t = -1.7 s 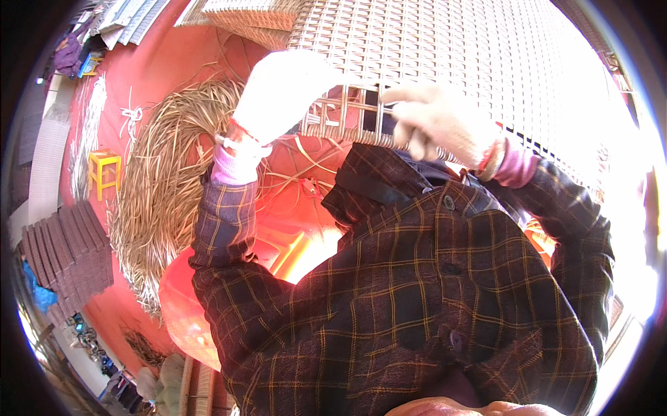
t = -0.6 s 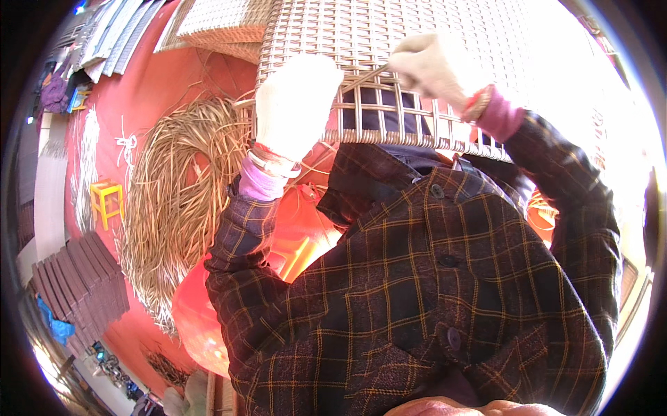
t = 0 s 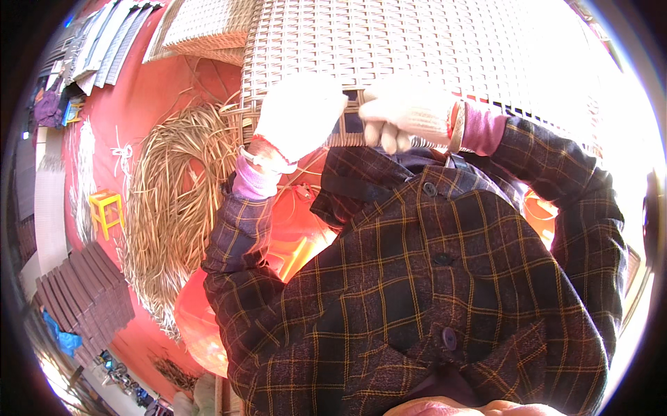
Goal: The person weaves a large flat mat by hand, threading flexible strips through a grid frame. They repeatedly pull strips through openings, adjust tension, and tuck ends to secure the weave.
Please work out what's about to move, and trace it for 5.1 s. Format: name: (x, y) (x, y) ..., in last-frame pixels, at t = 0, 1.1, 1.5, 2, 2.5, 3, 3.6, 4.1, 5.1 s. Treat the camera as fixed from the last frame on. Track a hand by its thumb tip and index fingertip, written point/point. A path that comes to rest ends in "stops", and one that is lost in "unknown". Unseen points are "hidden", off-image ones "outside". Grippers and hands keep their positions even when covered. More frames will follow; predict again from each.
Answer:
tan wicker strip pair: (352, 101) (382, 98) (398, 88) (424, 97) (424, 95) (488, 98) (460, 99) (504, 88) (471, 105)
left hand: (336, 105)/(333, 98) (363, 105)/(363, 99) (385, 102)/(387, 97) (396, 96)/(407, 88) (411, 107)/(410, 101) (461, 108)/(467, 103) (442, 101)/(447, 91) (489, 109)/(499, 99) (453, 105)/(453, 100)
right hand: (363, 109)/(361, 120) (400, 108)/(397, 120) (417, 87)/(417, 99) (452, 117)/(439, 122) (431, 106)/(428, 118) (527, 102)/(518, 104) (481, 126)/(462, 124) (464, 128)/(452, 131) (488, 104)/(478, 108)

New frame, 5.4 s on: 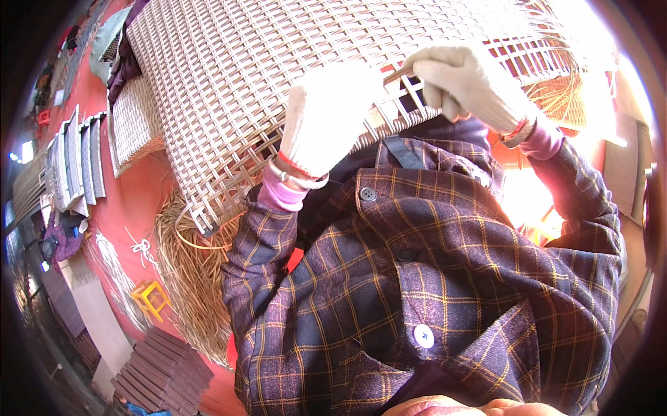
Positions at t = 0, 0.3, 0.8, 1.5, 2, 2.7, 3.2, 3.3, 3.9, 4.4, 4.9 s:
tan wicker strip pair: (394, 76) (375, 89) (393, 81) (365, 88) (393, 70) (352, 79) (365, 82) (367, 80) (356, 86) (333, 85) (311, 104)
left hand: (367, 96)/(371, 86) (359, 102)/(363, 92) (380, 90)/(385, 77) (352, 126)/(337, 116) (344, 130)/(331, 110) (338, 130)/(328, 115) (336, 117)/(321, 103) (337, 117)/(322, 103) (333, 125)/(324, 108) (171, 229)/(164, 223) (187, 229)/(174, 221)
right hand: (423, 73)/(410, 78) (402, 107)/(387, 103) (404, 71)/(400, 83) (436, 78)/(431, 76) (504, 22)/(489, 8) (388, 52)/(381, 50) (440, 12)/(436, 24) (476, 7)/(472, 12) (431, 74)/(419, 63) (421, 61)/(415, 54) (424, 56)/(418, 49)

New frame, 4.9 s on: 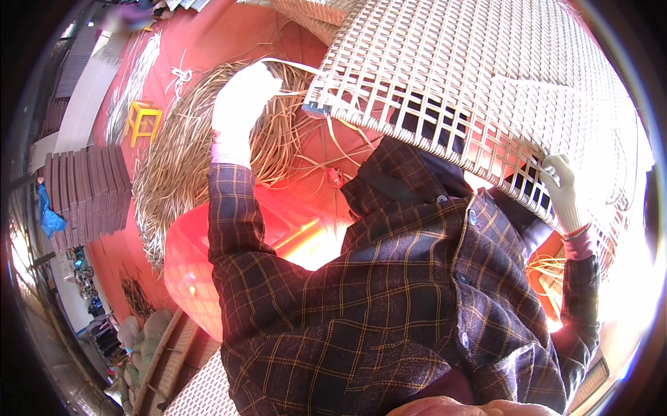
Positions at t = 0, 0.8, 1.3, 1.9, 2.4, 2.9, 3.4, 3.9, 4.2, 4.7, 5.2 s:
tan wicker strip pair: (474, 123) (470, 115) (470, 119) (458, 120) (421, 96) (342, 77) (341, 80) (341, 81) (342, 80) (346, 78) (347, 85)
left hand: (270, 89)/(267, 74) (282, 20)/(286, 23) (305, 90)/(303, 86) (319, 82)/(313, 81) (306, 86)/(319, 75) (330, 84)/(331, 78) (323, 100)/(329, 91) (326, 98)/(330, 89) (329, 92)/(326, 86) (330, 91)/(328, 83) (325, 98)/(331, 88)
right hand: (545, 174)/(547, 167) (548, 175)/(548, 173) (548, 165)/(548, 182) (597, 159)/(600, 171) (451, 88)/(448, 74) (359, 77)/(348, 62) (358, 83)/(354, 68) (358, 83)/(350, 68) (362, 82)/(347, 63) (365, 82)/(352, 64) (375, 94)/(357, 74)

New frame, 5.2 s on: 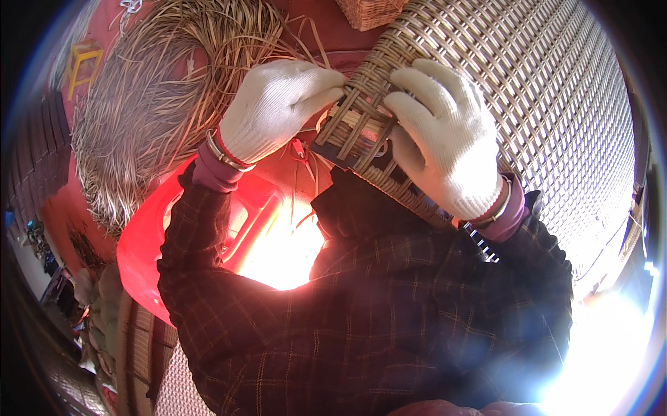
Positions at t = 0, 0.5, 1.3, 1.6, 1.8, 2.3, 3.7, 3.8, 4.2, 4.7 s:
tan wicker strip pair: (367, 99) (435, 136) (458, 168) (466, 158) (477, 170) (489, 188) (522, 231) (522, 228) (500, 209) (521, 232)
left hand: (324, 102)/(337, 89) (333, 75)/(341, 59) (428, 152)/(433, 142) (431, 145)/(442, 135) (421, 163)/(434, 150) (444, 156)/(455, 149) (503, 242)/(508, 240) (501, 243)/(507, 242) (501, 229)/(506, 228) (514, 225)/(521, 225)
right hand: (404, 129)/(394, 99) (495, 121)/(481, 102) (485, 191)/(492, 183) (488, 186)/(497, 177) (483, 216)/(492, 211) (494, 230)/(505, 223) (552, 283)/(549, 279) (554, 284)/(551, 280) (546, 282)/(546, 286) (539, 273)/(545, 269)

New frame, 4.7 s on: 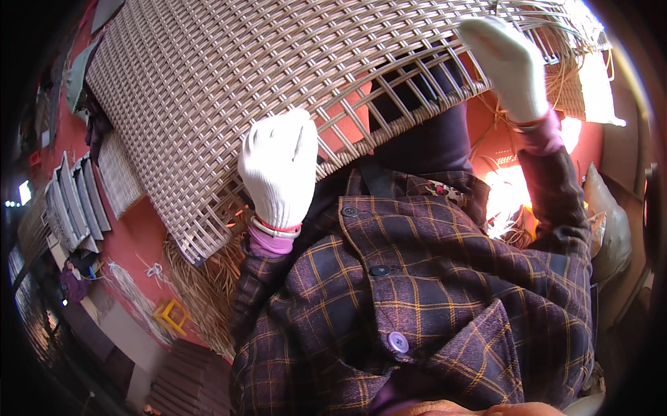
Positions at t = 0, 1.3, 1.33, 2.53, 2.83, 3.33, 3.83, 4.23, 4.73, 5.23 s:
tan wicker strip pair: (354, 88) (316, 116) (315, 119) (316, 108) hidden hidden hidden hidden hidden hidden
tan wicker strip pair: hidden hidden hidden (450, 24) (411, 79) (330, 35) (343, 210) (304, 189) (174, 176) (182, 182)
left hand: (307, 125)/(304, 116) (238, 135)/(234, 126) (240, 142)/(235, 134) (297, 130)/(284, 105) (367, 117)/(389, 89) (240, 127)/(231, 97) (340, 95)/(316, 65) (223, 136)/(220, 127) (289, 112)/(280, 99) (302, 122)/(296, 108)
right hand: (475, 40)/(470, 27) (398, 77)/(388, 62) (393, 78)/(383, 63) (346, 85)/(354, 91) (432, 87)/(434, 89) (465, 37)/(462, 32) (337, 99)/(332, 100) (440, 25)/(445, 31) (398, 65)/(398, 67) (372, 83)/(365, 79)

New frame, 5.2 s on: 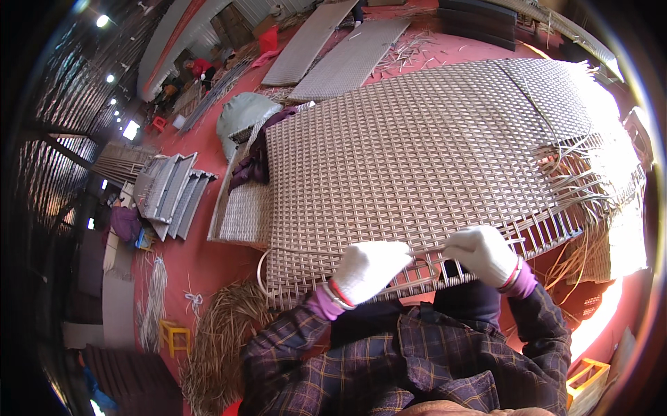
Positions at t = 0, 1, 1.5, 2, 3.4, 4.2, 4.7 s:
tan wicker strip pair: (328, 254) (407, 255) (397, 306) (419, 293) (430, 283) (472, 241) (451, 269)
left hand: (403, 263)/(404, 253) (378, 241)/(387, 233) (420, 257)/(421, 253) (421, 261)/(417, 260) (429, 263)/(430, 261) (465, 240)/(474, 227) (449, 265)/(460, 250)
right hand: (450, 252)/(447, 249) (456, 248)/(451, 236) (423, 295)/(420, 286) (448, 263)/(447, 271) (471, 268)/(467, 270) (511, 226)/(507, 226) (488, 248)/(484, 247)

